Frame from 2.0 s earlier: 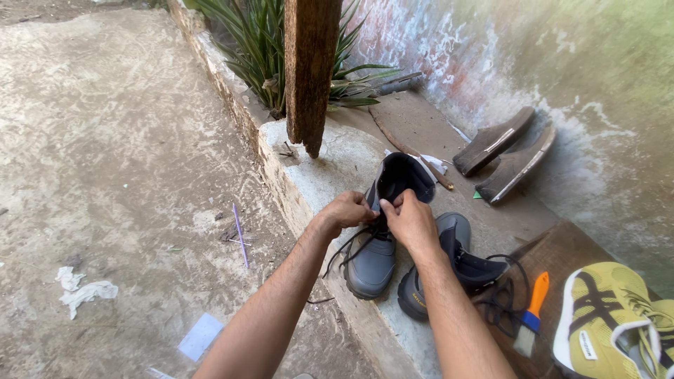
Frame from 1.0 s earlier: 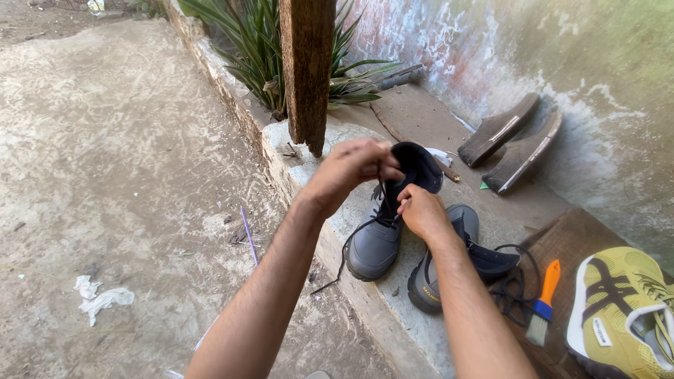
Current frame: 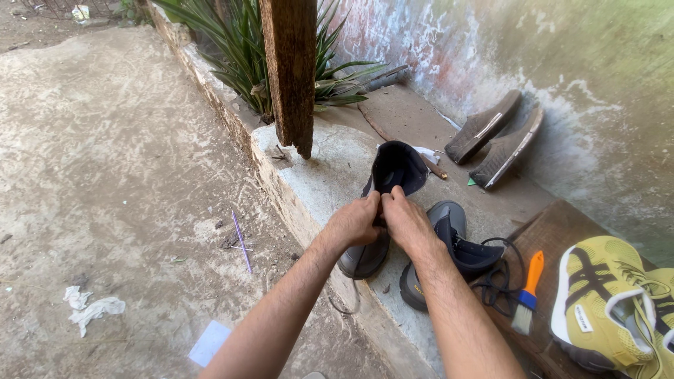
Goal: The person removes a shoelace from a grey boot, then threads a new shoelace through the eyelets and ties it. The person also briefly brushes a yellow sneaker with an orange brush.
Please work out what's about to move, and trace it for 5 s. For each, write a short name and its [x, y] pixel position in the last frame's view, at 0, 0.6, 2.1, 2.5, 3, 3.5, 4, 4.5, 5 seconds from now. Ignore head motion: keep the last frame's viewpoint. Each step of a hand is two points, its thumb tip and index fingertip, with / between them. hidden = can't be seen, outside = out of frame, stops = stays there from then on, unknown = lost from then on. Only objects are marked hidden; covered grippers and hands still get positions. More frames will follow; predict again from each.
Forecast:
grey boot: [381, 208] [379, 207] [389, 218] [391, 221] [393, 213] [390, 210] [400, 208] stops
black shoelace: [356, 263] [374, 230] [387, 215] [376, 213] [372, 219] [383, 226] [390, 223] [391, 225] [394, 232]
left hand: [375, 229]/[372, 207] [386, 225]/[377, 212] [387, 214]/[389, 202] [393, 203]/[389, 202] [357, 202]/[379, 187] [364, 228]/[380, 233] [388, 233]/[379, 233] [385, 210]/[381, 204] [385, 208]/[385, 202]
right hand: [390, 212]/[389, 205] [389, 213]/[390, 210] [391, 192]/[386, 197] [394, 198]/[389, 188] [385, 251]/[380, 260] [405, 204]/[404, 199] [400, 204]/[402, 208] [415, 191]/[414, 187] [397, 208]/[394, 205]

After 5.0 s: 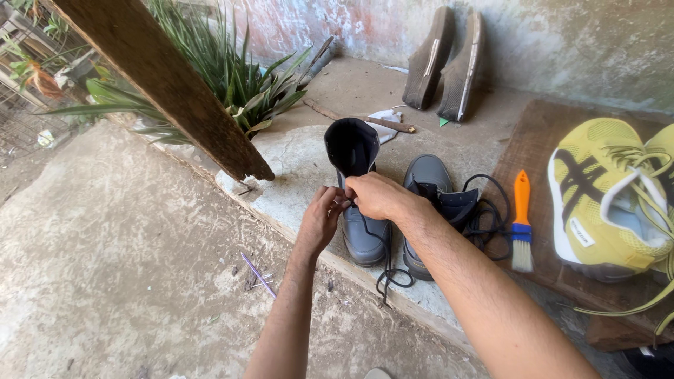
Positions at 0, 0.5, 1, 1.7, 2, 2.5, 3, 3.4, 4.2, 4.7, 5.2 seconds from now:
grey boot: [359, 194] [357, 196] [350, 202] [335, 225] [335, 228] [332, 225] [345, 216] [346, 212] [342, 206] [341, 208] [345, 212]
black shoelace: [363, 221] [370, 236] [370, 276] [331, 192] [328, 217] [342, 180] [360, 254] [334, 243] [330, 237] [329, 224] [334, 208]
left hand: [345, 202]/[343, 195] [345, 201]/[343, 197] [337, 186]/[324, 166] [329, 209]/[322, 189] [327, 187]/[327, 184] [332, 206]/[334, 206] [344, 236]/[342, 222] [350, 223]/[338, 218] [341, 221]/[337, 214] [326, 191]/[334, 207] [334, 193]/[342, 202]
right hand: [354, 198]/[351, 195] [351, 209]/[355, 191] [340, 196]/[345, 186] [330, 172]/[330, 177] [335, 220]/[332, 199] [318, 151]/[317, 159] [366, 237]/[369, 219] [333, 202]/[333, 203] [345, 202]/[334, 199] [346, 221]/[345, 211] [332, 196]/[336, 199]

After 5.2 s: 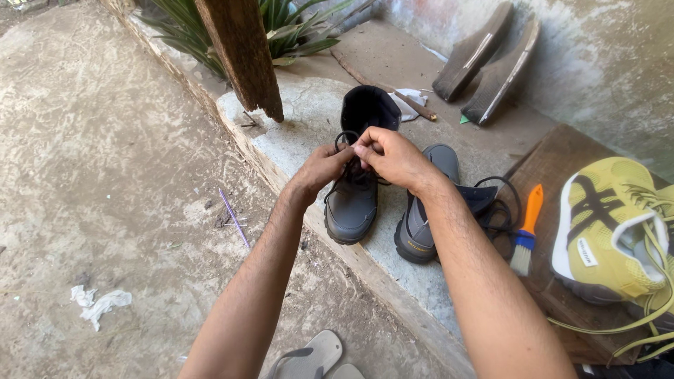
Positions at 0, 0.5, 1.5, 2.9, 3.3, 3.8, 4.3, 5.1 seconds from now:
black shoelace: [351, 163] [351, 163] [352, 170] [352, 165] [346, 205] [347, 175] [357, 136] [355, 122]
left hand: [355, 148]/[358, 161] [351, 137]/[354, 157] [361, 150]/[366, 141] [359, 130]/[362, 142] [333, 186]/[328, 168] [356, 120]/[353, 126] [338, 119]/[344, 121] [359, 122]/[363, 136]
right hand: [356, 150]/[358, 155] [357, 144]/[349, 132] [369, 161]/[367, 164] [383, 165]/[363, 163] [347, 180]/[348, 177] [347, 163]/[346, 167] [344, 148]/[348, 109] [400, 73]/[385, 86]

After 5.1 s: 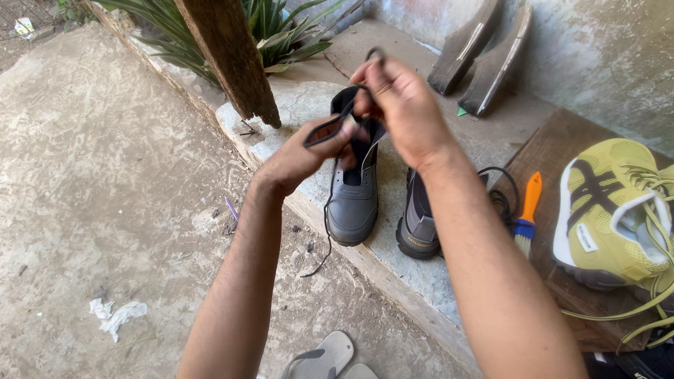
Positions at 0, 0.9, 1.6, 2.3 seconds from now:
black shoelace: [342, 121] [356, 55] [297, 59] [337, 107]
left hand: [346, 120]/[353, 135] [168, 59]/[176, 61] [151, 56]/[165, 69] [307, 81]/[313, 84]
right hand: [381, 69]/[368, 84] [613, 13]/[591, 20] [491, 33]/[478, 53] [365, 114]/[361, 140]

